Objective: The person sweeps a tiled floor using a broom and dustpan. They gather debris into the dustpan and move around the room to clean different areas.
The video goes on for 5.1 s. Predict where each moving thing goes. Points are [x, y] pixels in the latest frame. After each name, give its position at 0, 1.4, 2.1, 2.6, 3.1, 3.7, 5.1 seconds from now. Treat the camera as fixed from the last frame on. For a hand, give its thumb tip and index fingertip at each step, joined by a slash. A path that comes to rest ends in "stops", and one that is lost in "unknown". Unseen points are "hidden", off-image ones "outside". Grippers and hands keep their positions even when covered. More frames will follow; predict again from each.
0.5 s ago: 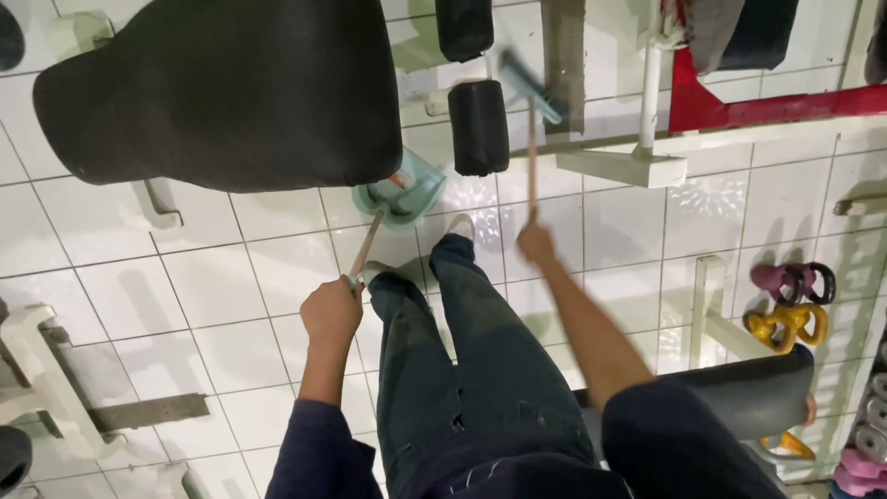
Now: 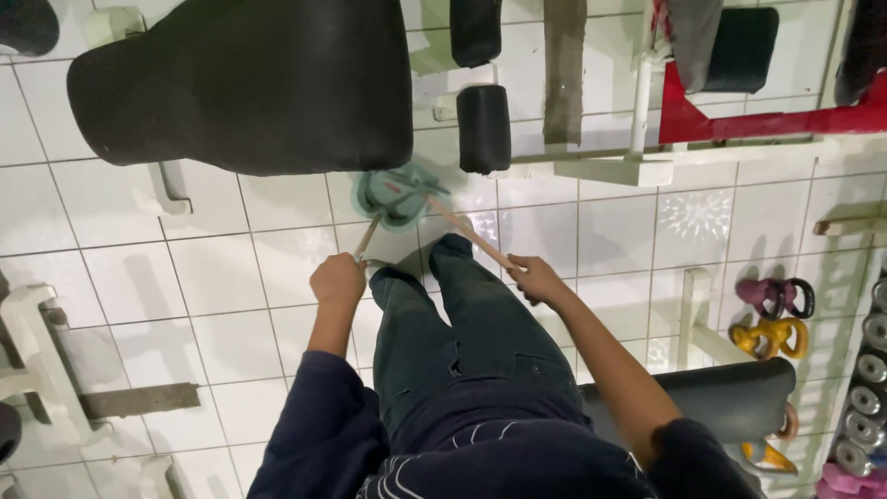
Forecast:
teal broom with wooden handle: [443, 211] [361, 262] [403, 246] [461, 276] [466, 268] [371, 243] [251, 176]
teal long-handled dustpan: [388, 201] [317, 272] [295, 262] [299, 267] [311, 270] [297, 268] [208, 347]
left hand: [363, 264]/[349, 270] [288, 324]/[277, 326] [258, 315]/[248, 317] [259, 315]/[247, 315] [264, 321]/[250, 323] [256, 333]/[243, 337] [240, 477]/[243, 476]
right hand: [512, 269]/[510, 257] [426, 311]/[429, 304] [402, 311]/[416, 305] [506, 369]/[505, 355] [445, 328]/[450, 325] [417, 334]/[422, 311] [289, 207]/[276, 183]

